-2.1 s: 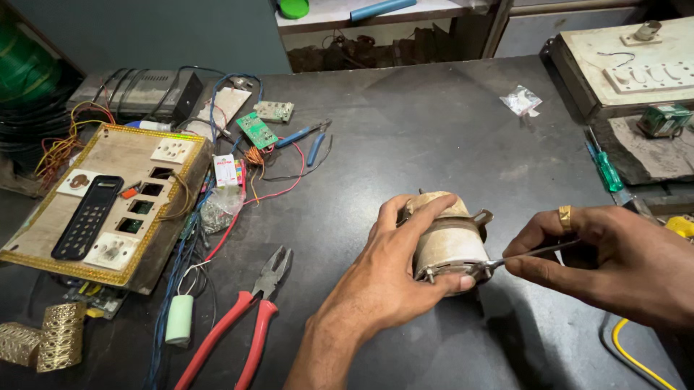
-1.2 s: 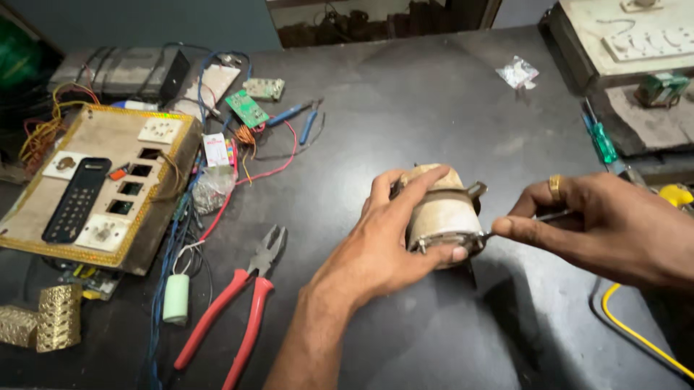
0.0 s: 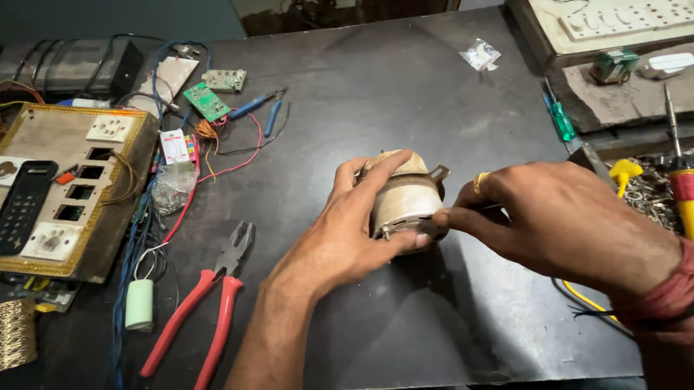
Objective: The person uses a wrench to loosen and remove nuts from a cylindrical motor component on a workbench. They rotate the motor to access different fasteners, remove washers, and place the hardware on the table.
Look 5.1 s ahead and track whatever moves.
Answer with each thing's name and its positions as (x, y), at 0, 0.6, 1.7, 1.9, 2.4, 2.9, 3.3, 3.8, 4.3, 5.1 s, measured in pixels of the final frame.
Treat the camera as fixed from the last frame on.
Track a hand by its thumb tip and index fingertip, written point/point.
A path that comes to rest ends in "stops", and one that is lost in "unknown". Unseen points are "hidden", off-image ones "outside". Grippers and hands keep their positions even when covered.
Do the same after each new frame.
cylindrical cream motor: (406, 199) (403, 198) (404, 195) (396, 198) (403, 190) (402, 194) (396, 168) (393, 155) (396, 160) (397, 166)
small steel wrench: (477, 209) (458, 208) hidden hidden hidden (473, 251) (461, 174) (476, 138) (485, 151) (464, 161)
left hand: (419, 245)/(401, 155) (419, 240)/(404, 150) (417, 244)/(404, 152) (421, 243)/(403, 148) (393, 215)/(405, 149) (415, 245)/(397, 149) (415, 205)/(392, 124) (411, 190)/(386, 115) (409, 202)/(392, 123) (410, 205)/(400, 130)
right hand: (452, 220)/(471, 223) (441, 222)/(460, 220) (441, 198)/(438, 191) (444, 199)/(431, 196) (380, 273)/(344, 225) (444, 287)/(434, 266) (464, 193)/(465, 187) (468, 162)/(464, 143) (498, 138)/(483, 145) (482, 150)/(466, 147)

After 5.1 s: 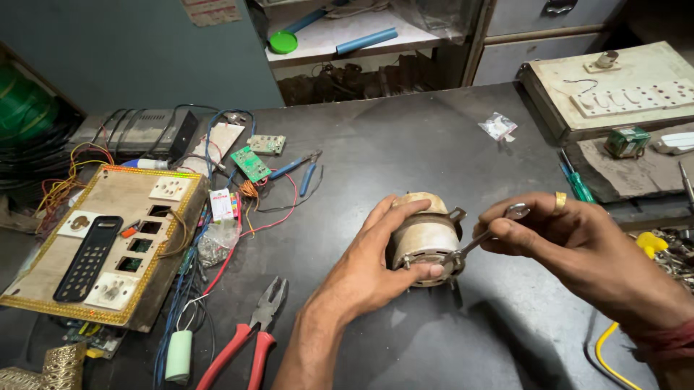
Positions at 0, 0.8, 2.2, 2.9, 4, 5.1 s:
small steel wrench: (487, 234) (490, 241) (489, 242) (499, 238) (495, 250) (497, 248)
right hand: (504, 226)/(488, 220) (459, 260)/(496, 267) (455, 258)/(482, 272) (470, 258)/(486, 263) (471, 258)/(493, 269) (460, 252)/(474, 272)

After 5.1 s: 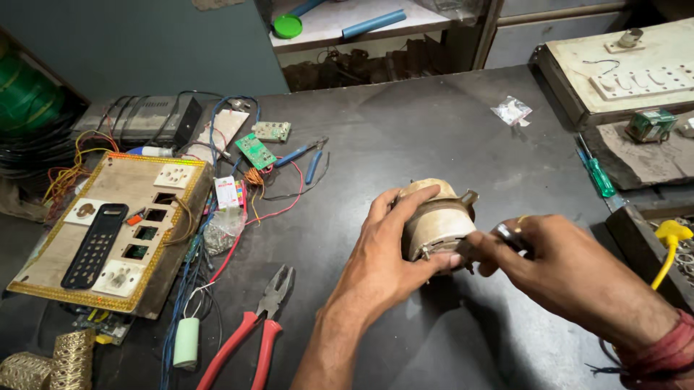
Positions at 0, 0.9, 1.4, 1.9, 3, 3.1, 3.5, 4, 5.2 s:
right hand: (472, 241)/(486, 262) (472, 238)/(487, 267) (466, 236)/(483, 266) (468, 245)/(486, 269) (472, 252)/(501, 278) (464, 243)/(488, 271) (465, 238)/(482, 268) (467, 241)/(485, 269) (463, 243)/(479, 275)

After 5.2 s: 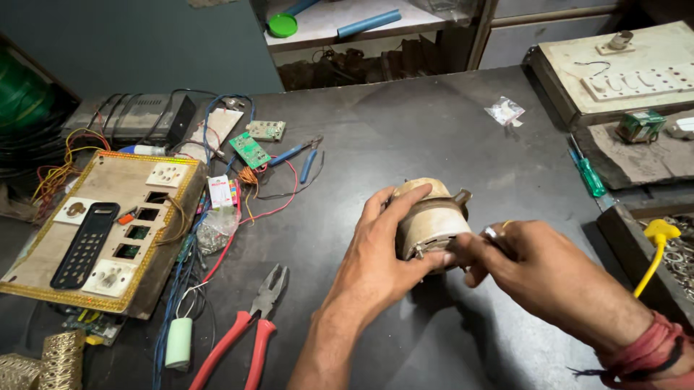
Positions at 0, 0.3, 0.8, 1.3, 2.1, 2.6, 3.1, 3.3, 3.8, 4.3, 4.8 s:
small steel wrench: (498, 239) (510, 234) (455, 315) (531, 207) (448, 221) (441, 222) (419, 231) (417, 243) (414, 267) (411, 285) (450, 283)
left hand: (446, 263)/(425, 189) (440, 259)/(423, 189) (453, 262)/(427, 187) (450, 265)/(413, 177) (429, 265)/(400, 183) (423, 264)/(405, 179) (438, 270)/(403, 185) (429, 275)/(404, 181) (410, 274)/(403, 187) (429, 285)/(408, 184) (425, 284)/(404, 185)
right hand: (458, 241)/(474, 273) (456, 252)/(484, 271) (448, 364)/(468, 335) (539, 188)/(509, 190) (478, 205)/(474, 184) (467, 210)/(463, 188) (427, 235)/(424, 200) (421, 242)/(424, 195) (375, 330)/(354, 304) (395, 340)/(383, 329) (464, 313)/(481, 286)

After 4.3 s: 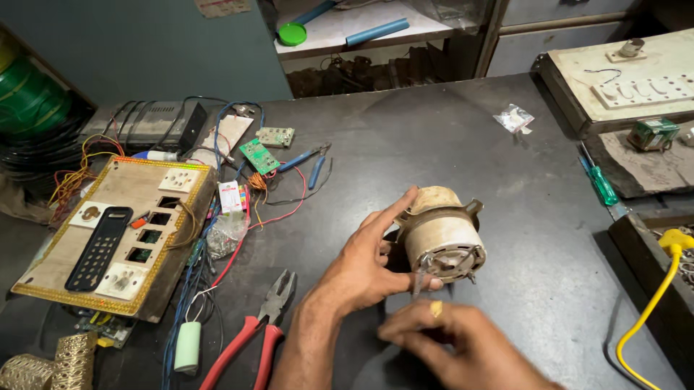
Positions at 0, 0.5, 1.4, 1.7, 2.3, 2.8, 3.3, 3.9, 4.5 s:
small steel wrench: (419, 290) (457, 289) (433, 297) (511, 327) (530, 342) (556, 362) stops
right hand: (402, 346)/(389, 335) (471, 320)/(488, 293) (441, 363)/(413, 353) (519, 371)/(507, 364) (447, 281)/(453, 260) (420, 273)/(434, 265) (410, 295)/(417, 249) (402, 292)/(421, 229) (417, 293)/(435, 216)

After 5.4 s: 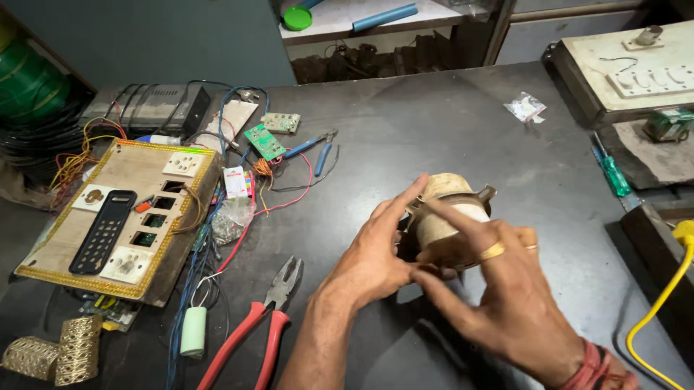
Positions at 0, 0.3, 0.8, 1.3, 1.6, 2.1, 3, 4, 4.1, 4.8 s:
left hand: (435, 275)/(422, 175) (434, 274)/(422, 178) (436, 277)/(423, 178) (439, 273)/(425, 174) (438, 272)/(422, 176) (440, 275)/(422, 177) (437, 274)/(419, 175) (439, 275)/(417, 178) (440, 273)/(419, 175) (455, 272)/(417, 177)
right hand: (424, 286)/(437, 202) (423, 292)/(424, 211) (422, 281)/(440, 196) (438, 271)/(452, 217) (448, 278)/(436, 248) (442, 281)/(436, 251) (442, 277)/(436, 252) (439, 277)/(436, 251) (440, 276)/(436, 251) (465, 348)/(435, 320)

